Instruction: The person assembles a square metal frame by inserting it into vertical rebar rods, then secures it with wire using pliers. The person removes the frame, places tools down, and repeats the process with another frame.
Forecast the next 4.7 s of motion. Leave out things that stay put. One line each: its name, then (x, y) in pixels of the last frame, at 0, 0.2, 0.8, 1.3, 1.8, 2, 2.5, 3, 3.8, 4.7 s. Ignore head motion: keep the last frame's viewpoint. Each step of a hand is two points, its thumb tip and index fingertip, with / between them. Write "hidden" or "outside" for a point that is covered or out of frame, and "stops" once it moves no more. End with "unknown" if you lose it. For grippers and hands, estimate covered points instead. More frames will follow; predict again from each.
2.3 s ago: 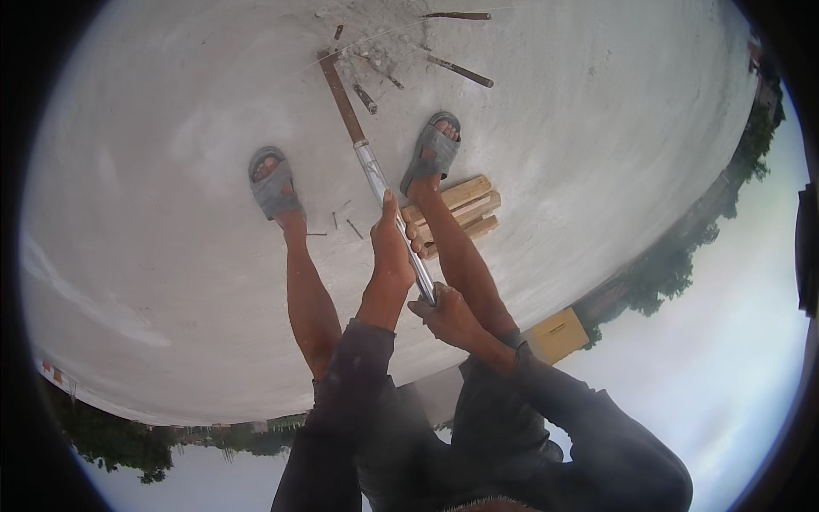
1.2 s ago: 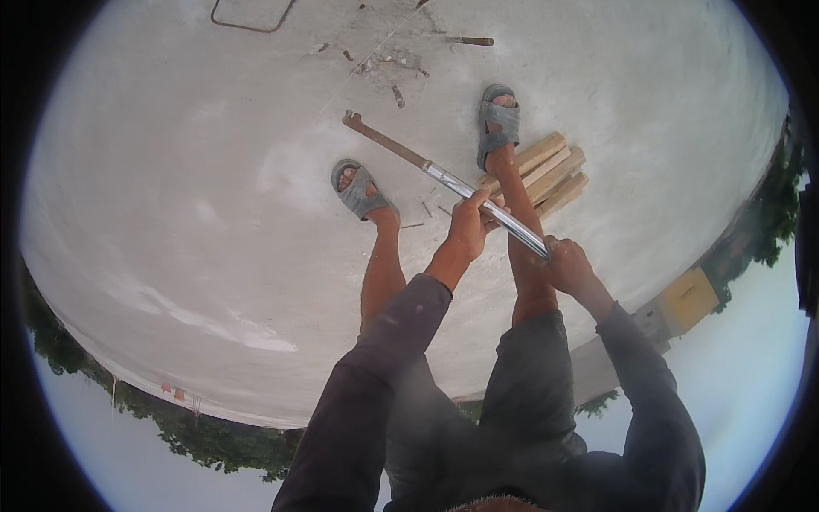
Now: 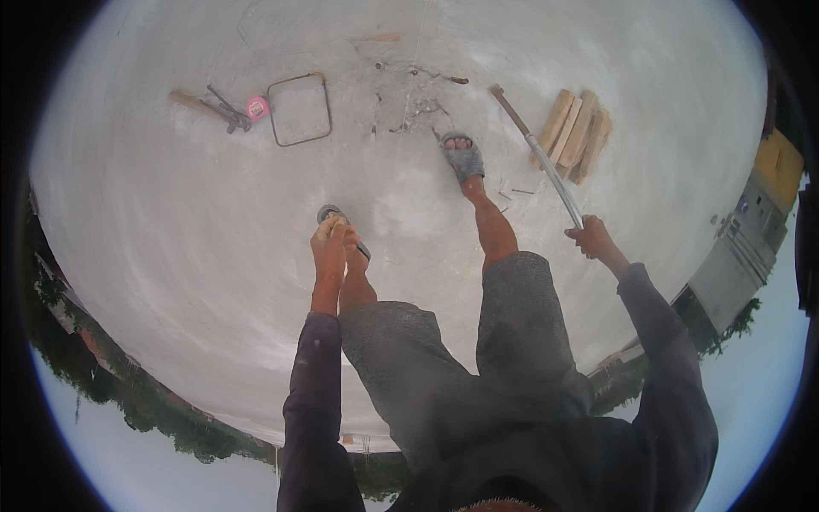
rusty rebar bending wrench: (511, 111) (510, 111) (501, 120) (498, 119) (500, 113) (498, 128) stops
shiny steel pipe: (557, 183) (551, 182) (514, 195) (490, 194) (484, 188) (479, 201) stops
square rebar frame: (299, 109) (299, 109) (299, 109) (299, 109) (290, 108) (302, 130) (333, 141) (337, 128) (320, 116) (340, 143)
left hand: (341, 223)/(345, 221) (318, 201)/(322, 201) (224, 223)/(225, 221) (249, 135)/(247, 141) (254, 116)/(260, 115) (286, 132)/(292, 130) (344, 146)/(346, 142) (307, 126)/(309, 125) (269, 131)/(276, 122) (303, 162)/(308, 170)
right hand: (570, 232)/(580, 234) (564, 230)/(575, 229) (512, 241)/(521, 242) (477, 233)/(485, 233) (473, 222)/(484, 219) (434, 208)/(444, 201) (336, 170)/(343, 165) (348, 162)/(348, 163) (338, 167)/(341, 157) (354, 178)/(348, 172)

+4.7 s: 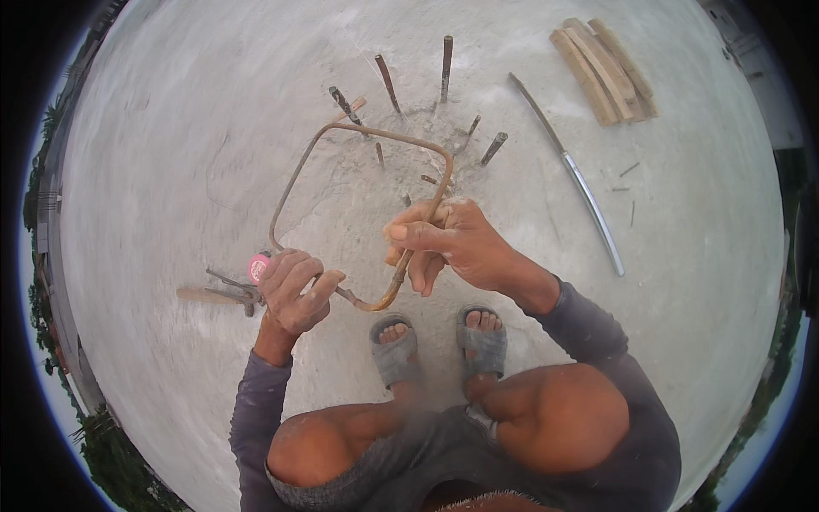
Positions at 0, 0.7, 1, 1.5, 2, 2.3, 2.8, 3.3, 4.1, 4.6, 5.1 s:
square rebar frame: (362, 211) (383, 143) (384, 141) (373, 148) (379, 152) (390, 148) (390, 147) (389, 151) (388, 156) (387, 146) (389, 146)
left hand: (326, 270)/(333, 271) (310, 176)/(309, 164) (321, 161)/(329, 155) (321, 176)/(331, 167) (323, 172)/(332, 164) (337, 172)/(342, 164) (336, 172)/(340, 164) (337, 169)/(340, 161) (406, 223)/(374, 195) (344, 187)/(349, 172) (349, 191)/(352, 176)
right hand: (399, 228)/(393, 238) (383, 162)/(380, 182) (419, 186)/(432, 178) (473, 196)/(474, 209) (491, 187)/(493, 198) (489, 187)/(493, 193) (466, 148)/(447, 171) (441, 152)/(444, 136) (440, 159)/(441, 143) (454, 154)/(442, 136) (455, 149)/(445, 139)

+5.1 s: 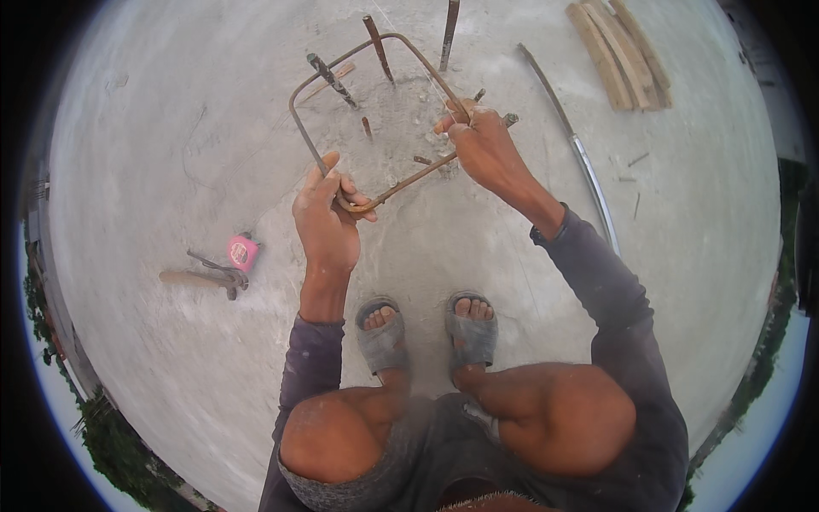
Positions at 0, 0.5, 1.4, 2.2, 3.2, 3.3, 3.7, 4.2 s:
square rebar frame: (377, 120) (382, 129) (380, 143) stops
left hand: (330, 175)/(334, 154) (337, 173)/(345, 160) (347, 185)/(352, 178) (347, 182)/(353, 178) (341, 171)/(347, 170) (341, 172)/(349, 173) (329, 168)/(340, 176) (334, 168)/(345, 177)
right hand: (455, 128)/(443, 115) (462, 121)/(464, 130) (450, 157)/(449, 158) (444, 163)/(447, 169) (446, 170)/(453, 165) (468, 186)/(472, 177) (579, 184)/(588, 167) (582, 172)/(586, 160)

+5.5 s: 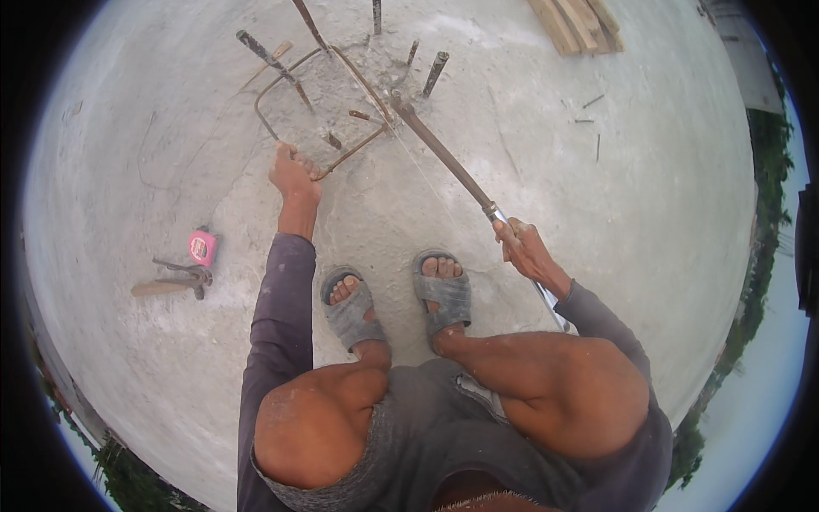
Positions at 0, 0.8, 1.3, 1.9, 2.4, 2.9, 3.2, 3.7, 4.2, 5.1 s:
rusty rebar bending wrench: (443, 152) (440, 163) (442, 150) (447, 144) (446, 144) (439, 148) (433, 161) (433, 161) (429, 149) (407, 169)
shiny steel pipe: (530, 270) (527, 273) (526, 270) (527, 270) (524, 265) (520, 268) (528, 264) (530, 205) stops
left hand: (280, 143)/(292, 151) (281, 142)/(292, 151) (282, 143)/(292, 152) (283, 145)/(293, 154) (284, 146)/(293, 155) (283, 146)/(293, 154) (282, 146)/(293, 154) (267, 134)/(277, 135) (284, 87)/(272, 82) (297, 73)/(282, 80)
right hand: (496, 223)/(505, 245) (490, 225)/(501, 245) (490, 217)/(499, 242) (497, 225)/(502, 246) (494, 221)/(503, 244) (489, 224)/(499, 246) (502, 212)/(506, 240) (504, 173)/(519, 159) (438, 189)/(444, 164) (410, 165)/(425, 145)

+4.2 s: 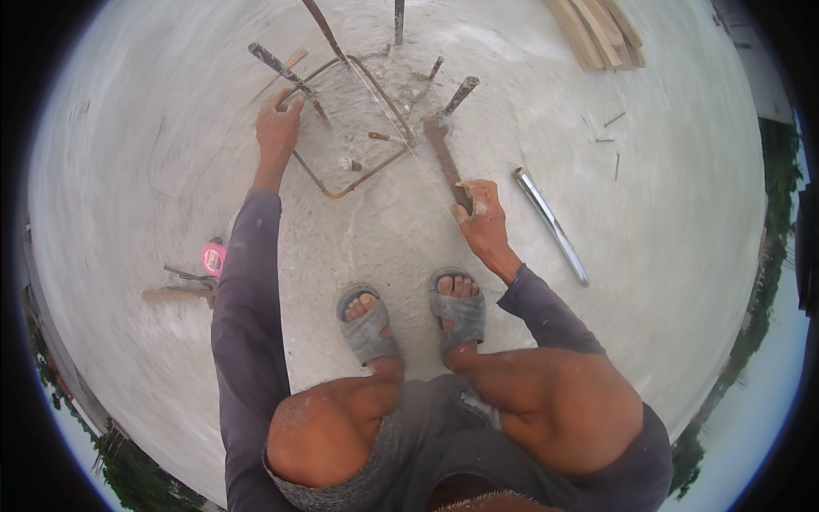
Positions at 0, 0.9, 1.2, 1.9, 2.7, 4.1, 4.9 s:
rusty rebar bending wrench: (449, 166) (426, 186) (427, 186) (444, 183) (473, 204) (450, 162) (439, 153)
left hand: (299, 97)/(287, 91) (313, 83)/(297, 89) (313, 85)/(297, 87) (297, 96)/(274, 89) (303, 170)/(318, 177) (297, 168)/(312, 178) (293, 170)/(308, 181)
right hand: (456, 207)/(464, 183) (430, 183)/(445, 162) (419, 183)/(432, 139) (439, 182)/(446, 135) (459, 180)/(449, 178) (443, 167)/(449, 145) (431, 154)/(432, 140)

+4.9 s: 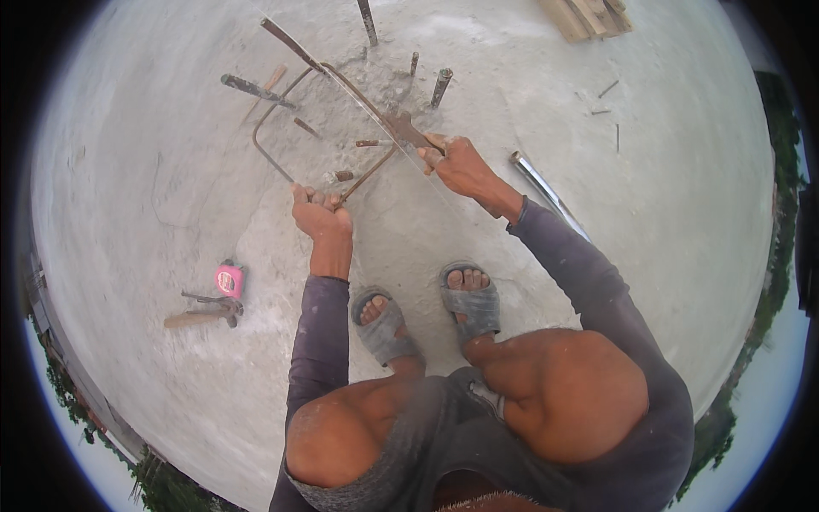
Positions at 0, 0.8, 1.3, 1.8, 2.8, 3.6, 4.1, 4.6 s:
rusty rebar bending wrench: (431, 148) (432, 150) (472, 157) (472, 164) (474, 183) stops
thin tie wire: hidden hidden hidden (251, 214) (233, 239) (312, 268) (364, 251) (380, 260)
thin tie wire with twisted end: (152, 192) (152, 192) (152, 192) (152, 192) (152, 192) (158, 211) (305, 354) (337, 350)
left hand: (291, 185)/(306, 194) (288, 187)/(304, 194) (301, 185)/(316, 191) (329, 185)/(327, 184) (267, 247)/(282, 239) (186, 227)/(186, 219) (342, 266)/(344, 256) (364, 267)/(374, 266)
right hand: (423, 151)/(423, 136) (420, 155)/(423, 137) (462, 167)/(469, 140) (472, 170)/(478, 139) (346, 274)/(342, 257) (388, 282)/(373, 265) (390, 287)/(373, 265) (395, 266)/(413, 274)

